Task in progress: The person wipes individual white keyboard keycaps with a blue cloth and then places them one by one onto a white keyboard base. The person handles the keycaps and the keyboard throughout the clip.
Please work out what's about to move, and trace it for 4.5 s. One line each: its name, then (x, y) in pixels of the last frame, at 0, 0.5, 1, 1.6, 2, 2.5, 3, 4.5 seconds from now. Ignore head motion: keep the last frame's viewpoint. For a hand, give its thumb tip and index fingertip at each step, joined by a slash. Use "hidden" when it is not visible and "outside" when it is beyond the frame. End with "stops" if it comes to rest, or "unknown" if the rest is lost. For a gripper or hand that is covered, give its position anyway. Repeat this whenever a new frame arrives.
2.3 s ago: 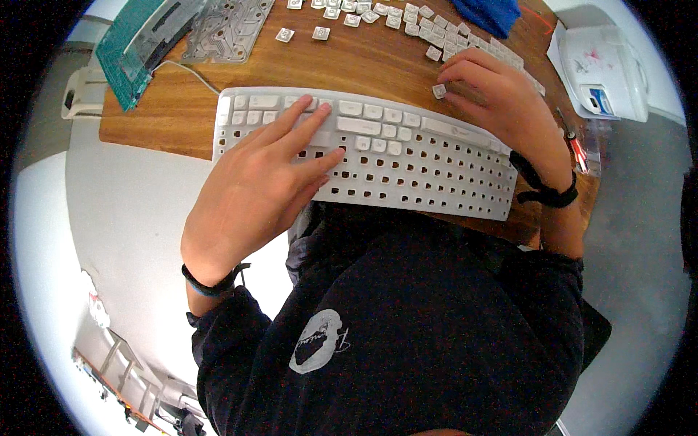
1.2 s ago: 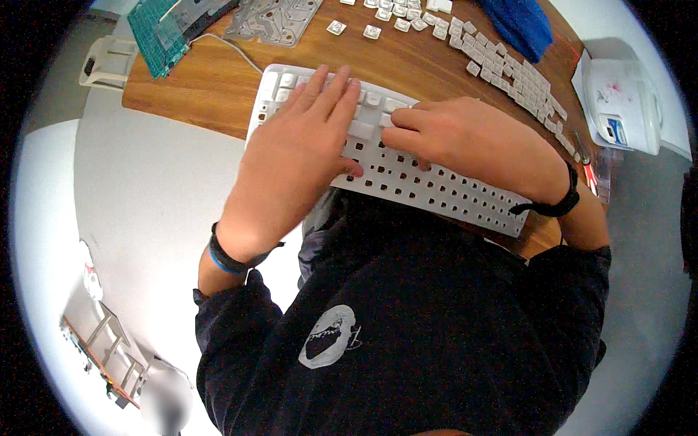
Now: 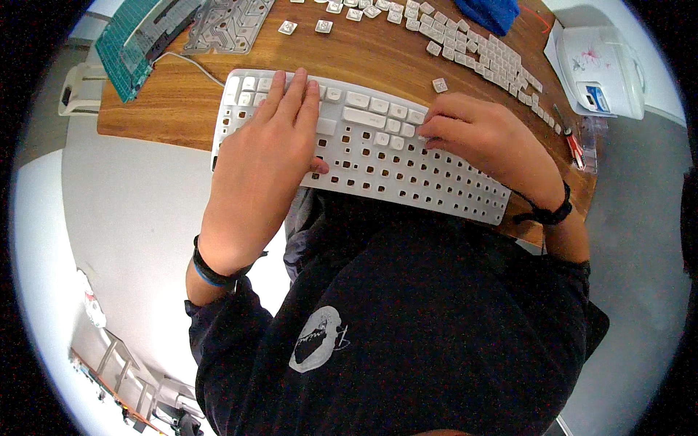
white keycap: (381, 138) (381, 138) (381, 138) hidden hidden hidden (432, 82) (419, 86)
right hand: (441, 145)/(436, 133) (429, 142)/(431, 137) (429, 130)/(410, 108) (403, 146)/(384, 130) (384, 150)/(383, 139) (391, 153)/(376, 139) (433, 95)/(430, 76) (408, 151)/(389, 147)

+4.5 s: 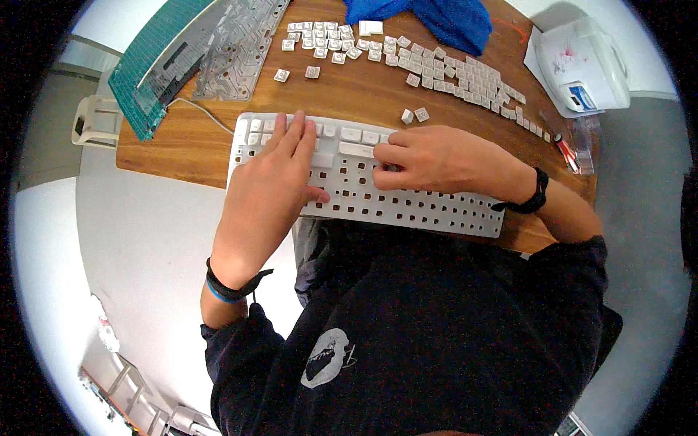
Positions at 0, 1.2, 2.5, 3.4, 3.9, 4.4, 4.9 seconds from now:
white keycap: (384, 167) hidden (389, 105) stops
white keycap: hidden hidden hidden (470, 58) (472, 50) (455, 123) (457, 133)
right hand: (403, 177)/(385, 175) (398, 130)/(398, 117) (477, 57)/(467, 48) (478, 59)/(473, 50) (476, 53)/(479, 50) (458, 131)/(455, 114) (458, 154)/(458, 123)

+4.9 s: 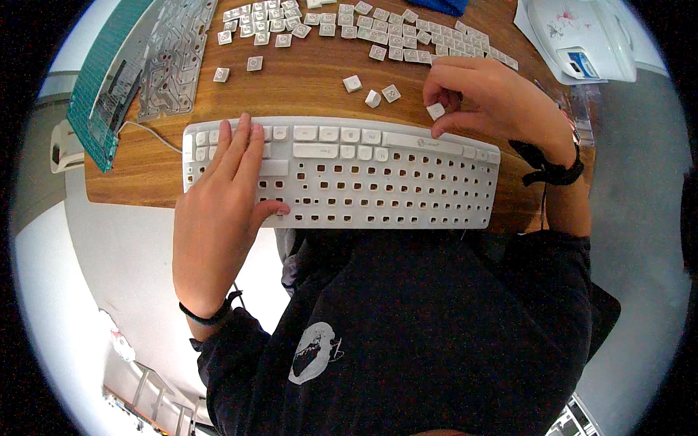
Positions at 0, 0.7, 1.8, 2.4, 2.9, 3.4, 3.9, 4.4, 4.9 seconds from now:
white keycap: (435, 111) (407, 141) (423, 116) hidden hidden hidden hidden hidden (419, 100)
right hand: (438, 136)/(436, 100) (421, 156)/(406, 137) (430, 127)/(429, 108) (409, 111)/(379, 100) (407, 109)/(394, 93) (413, 105)/(410, 92) (414, 105)/(412, 92) (414, 105)/(410, 93) (425, 110)/(420, 92)

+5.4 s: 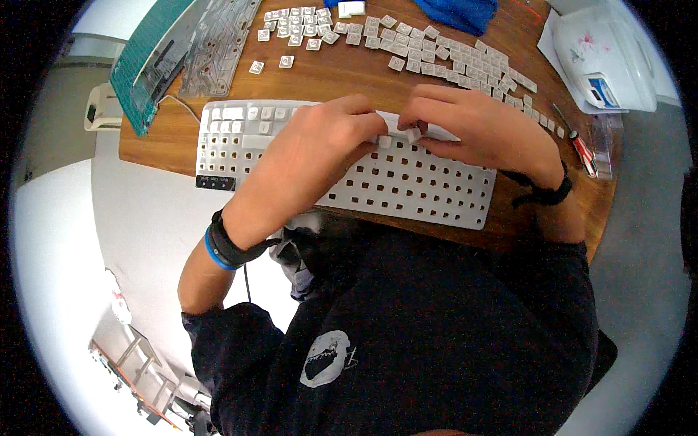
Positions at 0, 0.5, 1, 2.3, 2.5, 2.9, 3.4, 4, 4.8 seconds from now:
white keycap: hidden hidden hidden (436, 110) (438, 113) hidden hidden hidden (415, 113)
white keycap: (413, 134) (399, 146) (397, 145) (399, 144) (399, 144) (399, 144) (402, 145) (405, 145) (393, 139)
left hand: (371, 145)/(373, 134) (366, 146)/(365, 135) (356, 143)/(362, 131) (326, 139)/(347, 122) (328, 141)/(347, 123) (334, 163)/(352, 137) (323, 177)/(309, 164) (330, 170)/(319, 159) (335, 170)/(329, 154)
right hand: (424, 144)/(410, 126) (413, 154)/(398, 136) (417, 148)/(411, 140) (444, 117)/(437, 104) (444, 119)/(438, 104) (433, 145)/(420, 131) (421, 154)/(406, 141) (411, 154)/(414, 135) (412, 151)/(415, 141)

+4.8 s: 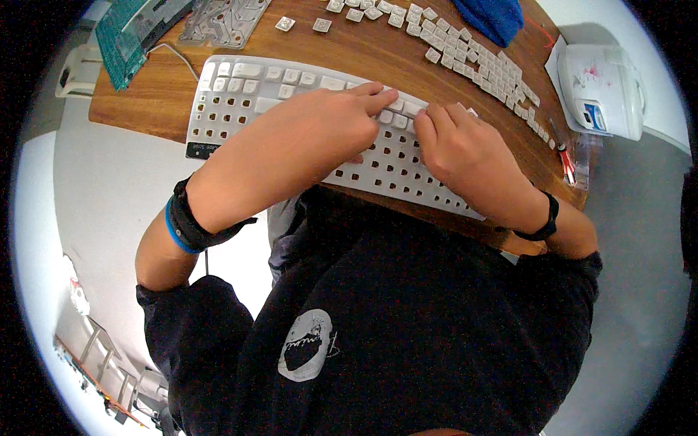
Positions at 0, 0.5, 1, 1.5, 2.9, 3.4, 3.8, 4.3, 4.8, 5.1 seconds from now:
white keycap: (412, 126) (415, 126) (413, 131) (425, 137) stops
left hand: (352, 150)/(348, 132) (352, 148)/(351, 128) (350, 147)/(349, 128) (351, 147)/(353, 126) (339, 138)/(382, 106) (339, 134)/(382, 105) (341, 138)/(380, 106) (347, 131)/(381, 103) (344, 141)/(383, 107) (339, 141)/(361, 114)
right hand: (428, 141)/(433, 132) (438, 144)/(438, 132) (447, 160)/(433, 142) (446, 162)/(433, 143) (436, 154)/(434, 137) (433, 148)/(441, 137) (432, 147)/(443, 136) (429, 146)/(442, 140) (477, 131)/(454, 112) (474, 124)/(467, 106)

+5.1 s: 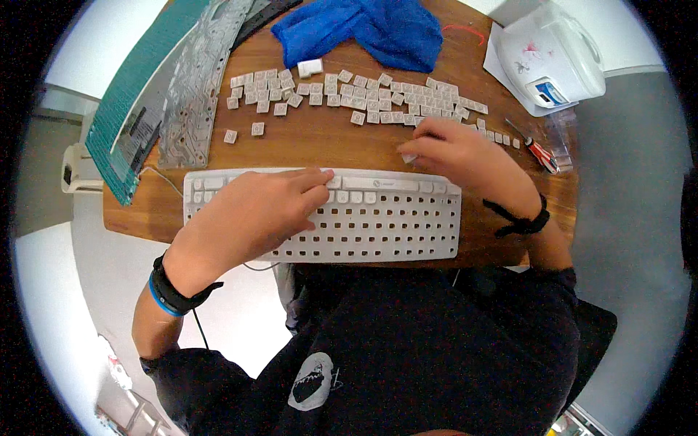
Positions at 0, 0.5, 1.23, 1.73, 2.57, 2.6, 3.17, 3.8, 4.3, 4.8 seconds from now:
white keycap: (409, 157) (455, 62) (457, 58) (429, 51) (404, 36) (408, 37) (416, 41) (415, 39) hidden hidden
white keycap: hidden hidden hidden (371, 31) (373, 34) (375, 33) (370, 32) (361, 19) (374, 17) (385, 17)
blue cloth: (365, 29) (365, 29) (365, 29) (392, 21) (386, 9) (391, 9) (390, 12) (387, 16) (391, 18) (391, 23)
left hand: (302, 222)/(311, 196) (403, 84)/(422, 79) (424, 71)/(430, 67) (366, 28)/(372, 26) (368, 41)/(375, 33) (368, 42)/(375, 34) (365, 34)/(372, 31) (356, 24)/(361, 13) (366, 20)/(376, 13) (382, 23)/(383, 12)
right hand: (422, 162)/(408, 149) (456, 65)/(454, 59) (454, 59)/(450, 50) (431, 52)/(426, 44) (408, 44)/(398, 35) (408, 44)/(398, 35) (419, 41)/(412, 33) (427, 45)/(417, 39) (426, 47)/(419, 43) (422, 49)/(414, 45)

